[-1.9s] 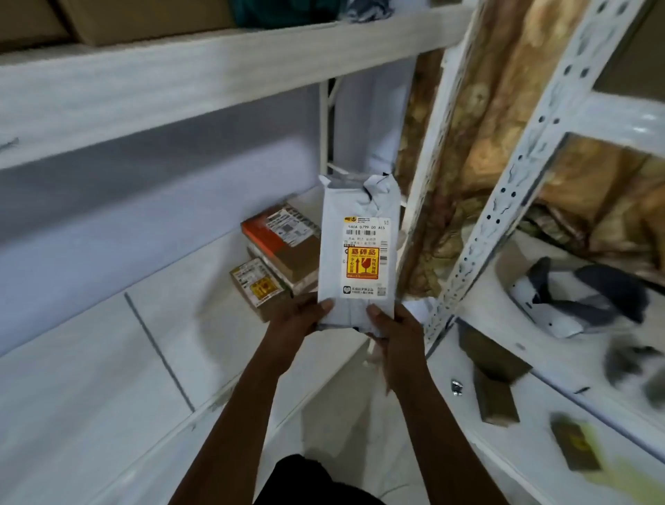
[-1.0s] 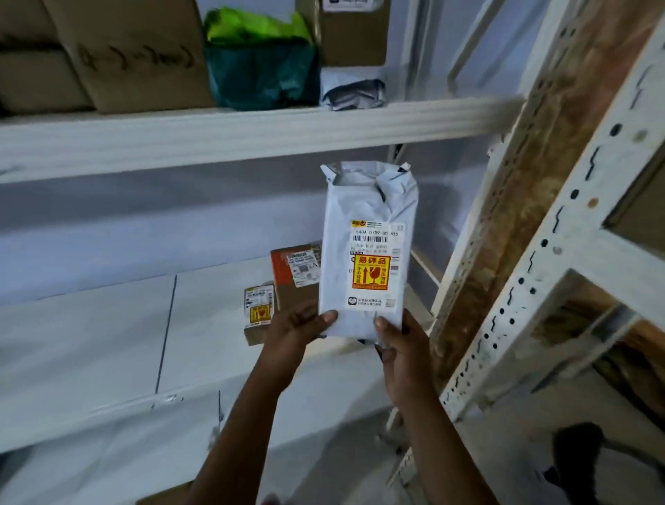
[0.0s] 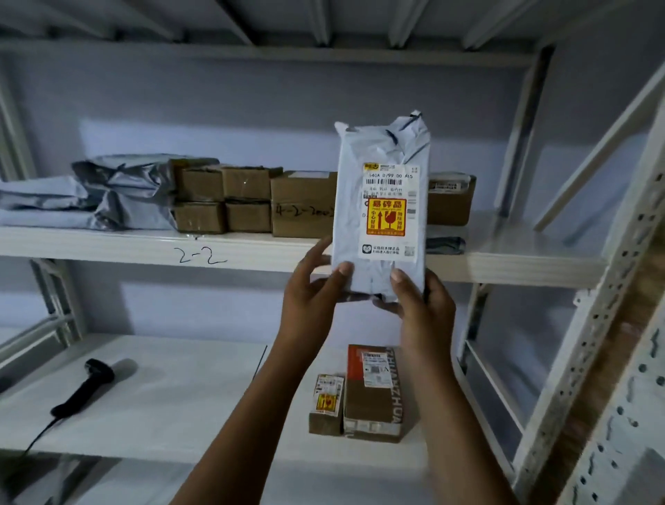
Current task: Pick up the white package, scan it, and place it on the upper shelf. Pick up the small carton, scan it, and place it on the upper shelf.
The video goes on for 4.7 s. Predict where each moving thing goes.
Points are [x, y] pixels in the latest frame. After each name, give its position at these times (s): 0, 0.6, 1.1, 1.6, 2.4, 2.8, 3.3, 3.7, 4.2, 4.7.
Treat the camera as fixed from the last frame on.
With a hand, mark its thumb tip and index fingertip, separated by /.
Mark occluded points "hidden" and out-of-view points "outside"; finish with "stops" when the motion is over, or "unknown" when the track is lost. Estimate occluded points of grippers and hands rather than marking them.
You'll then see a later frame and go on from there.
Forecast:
white plastic mailer package: [380, 208] [385, 172] [382, 177] [383, 177] hidden hidden hidden hidden hidden hidden
small carton with yellow fragile sticker: [327, 403] [327, 403] [327, 403] [327, 403] [327, 403] [329, 397] [319, 375] [347, 367] [329, 377] [215, 373]
left hand: [346, 265]/[333, 239] [363, 158]/[352, 154] [362, 168]/[355, 159] [357, 181]/[347, 210] [328, 364]/[323, 375] [323, 413]/[314, 416] [322, 381]/[312, 383] [340, 391]/[331, 383] [316, 432]/[306, 398] [182, 430]/[180, 396]
right hand: [392, 272]/[400, 262] [408, 160]/[421, 146] [396, 184]/[408, 164] [413, 196]/[421, 192] [328, 375]/[327, 372] [318, 393]/[335, 384] [328, 378]/[328, 372] [355, 400]/[360, 381] [335, 425]/[342, 398] [202, 425]/[220, 394]

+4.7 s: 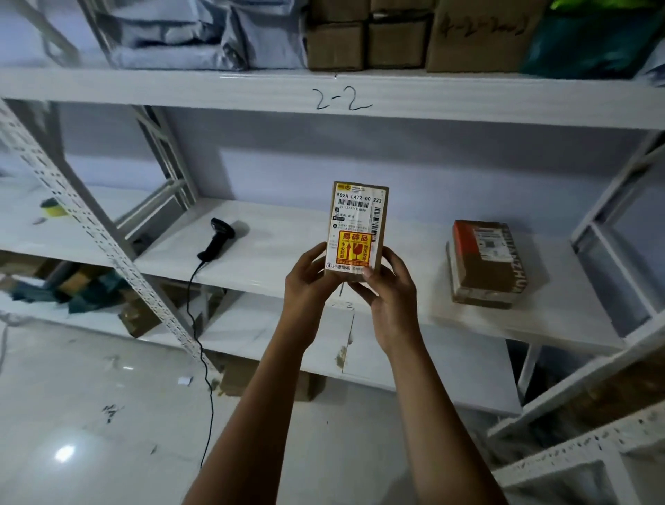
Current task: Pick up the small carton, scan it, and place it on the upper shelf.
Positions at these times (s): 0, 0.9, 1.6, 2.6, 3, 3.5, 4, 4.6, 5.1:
small carton with yellow fragile sticker: [356, 230] [209, 239] [231, 206] [275, 243] [278, 247] stops
black corded barcode scanner: [216, 239] [216, 239] [216, 239] [225, 237] [223, 210] [228, 202] [227, 204] [229, 210] [228, 211]
left hand: [347, 273]/[336, 246] [164, 274]/[161, 253] [211, 220]/[204, 208] [215, 250]/[215, 242] [220, 203]/[219, 210] [222, 194]/[220, 205] [223, 197]/[219, 207] [226, 202]/[223, 213] [225, 203]/[223, 214]
right hand: [363, 271]/[371, 248] [185, 268]/[197, 251] [230, 215]/[231, 208] [254, 240]/[263, 240] [254, 244]/[265, 245] [255, 243]/[268, 246] stops

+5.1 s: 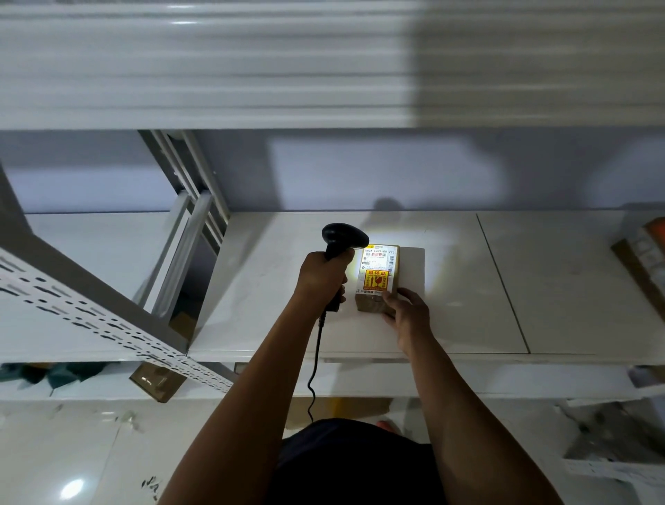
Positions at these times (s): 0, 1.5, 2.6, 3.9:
small carton with yellow fragile sticker: [377, 277] [377, 276] [378, 277] [354, 262]
black corded barcode scanner: [339, 255] [339, 248] [333, 255] [303, 282]
left hand: [349, 251]/[347, 268] [350, 246]/[345, 262] [344, 251]/[340, 262] [301, 306]/[301, 294]
right hand: [382, 293]/[392, 289] [382, 294]/[392, 290] [382, 293]/[392, 290] [360, 288]/[367, 277]

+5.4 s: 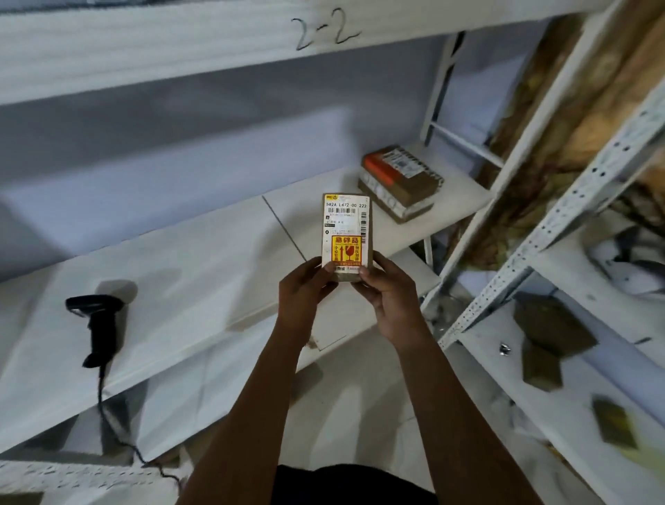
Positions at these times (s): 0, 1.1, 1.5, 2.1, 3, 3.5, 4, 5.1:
small carton with yellow fragile sticker: [346, 235] [463, 127] [459, 109] [438, 119] [416, 71] [595, 10] outside outside
left hand: [331, 265]/[332, 257] [449, 152]/[441, 145] [454, 138]/[444, 128] [458, 156]/[442, 142] [425, 119]/[411, 100] [613, 46]/[582, 38] outside outside
right hand: [359, 271]/[359, 253] [474, 154]/[469, 140] [478, 137]/[476, 117] [462, 148]/[456, 122] [448, 113]/[437, 81] [603, 59]/[598, 34] outside outside

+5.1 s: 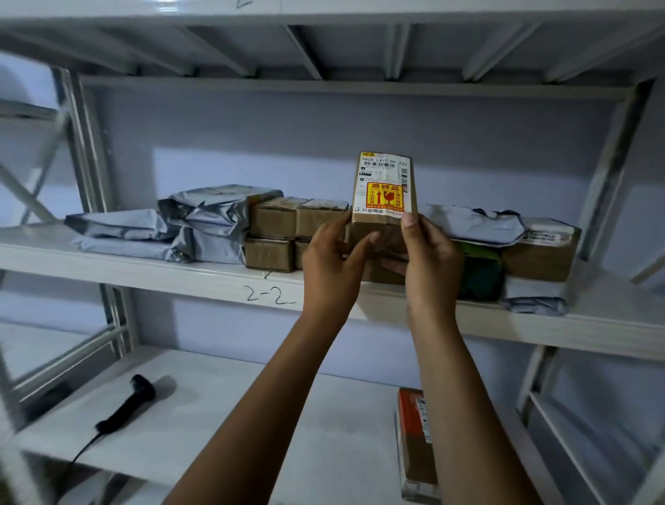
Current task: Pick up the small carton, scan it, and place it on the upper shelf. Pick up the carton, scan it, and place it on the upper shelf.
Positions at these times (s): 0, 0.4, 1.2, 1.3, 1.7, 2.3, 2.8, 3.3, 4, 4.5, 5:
small carton with yellow fragile sticker: [383, 198] [296, 175] [272, 185] [272, 186] [272, 187] [273, 187] [273, 187] hidden hidden hidden hidden
brown and orange printed carton: [418, 443] [418, 443] [418, 443] [418, 443] [418, 443] [418, 443] [418, 443] [418, 443] [426, 450] [356, 478] [264, 482]
left hand: [373, 231]/[358, 212] [282, 188]/[280, 185] [254, 190]/[247, 174] [255, 191]/[243, 174] [254, 191]/[243, 175] [264, 189]/[233, 168] [351, 276]/[351, 301] [406, 430]/[400, 436] [398, 451]/[391, 471] outside outside
right hand: [407, 215]/[404, 207] [305, 187]/[305, 180] [273, 199]/[290, 177] [272, 199]/[298, 176] [273, 205]/[291, 178] [302, 186]/[313, 178] [379, 270]/[364, 294] [442, 424]/[451, 425] [443, 478]/[456, 494] outside outside

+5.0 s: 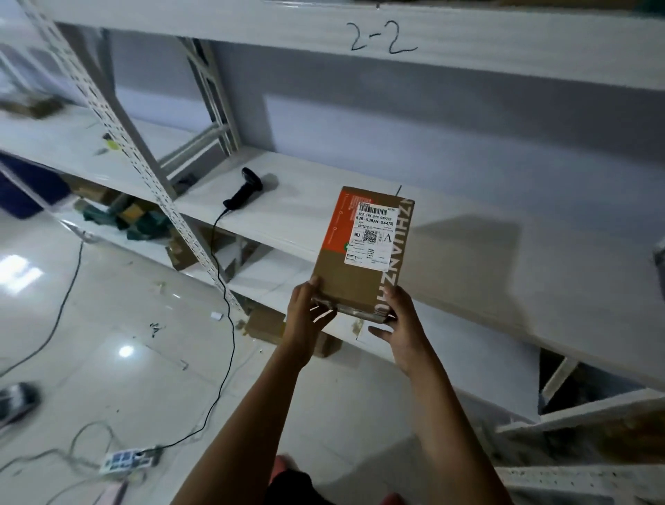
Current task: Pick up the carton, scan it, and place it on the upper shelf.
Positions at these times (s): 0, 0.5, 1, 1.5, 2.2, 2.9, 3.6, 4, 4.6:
brown and orange printed carton: [363, 252] [205, 207] [229, 140] [215, 101] [157, 79] [143, 97] [140, 112] [137, 95] [143, 93]
black corded barcode scanner: [244, 188] [244, 188] [244, 188] [244, 188] [244, 188] [237, 195] [217, 169] [206, 137] [193, 118]
left hand: [317, 280]/[323, 287] [207, 255]/[222, 268] [218, 183]/[231, 200] [234, 157]/[246, 172] [226, 175]/[228, 176] [223, 212]/[228, 204] [217, 169]/[217, 172] [205, 129]/[205, 141] [191, 110]/[186, 118]
right hand: [384, 287]/[379, 282] [255, 256]/[271, 253] [262, 177]/[270, 187] [272, 163]/[277, 172] [268, 171]/[272, 178] [259, 186]/[268, 197] [253, 194]/[262, 206] [253, 185]/[279, 200] [262, 189]/[279, 195]

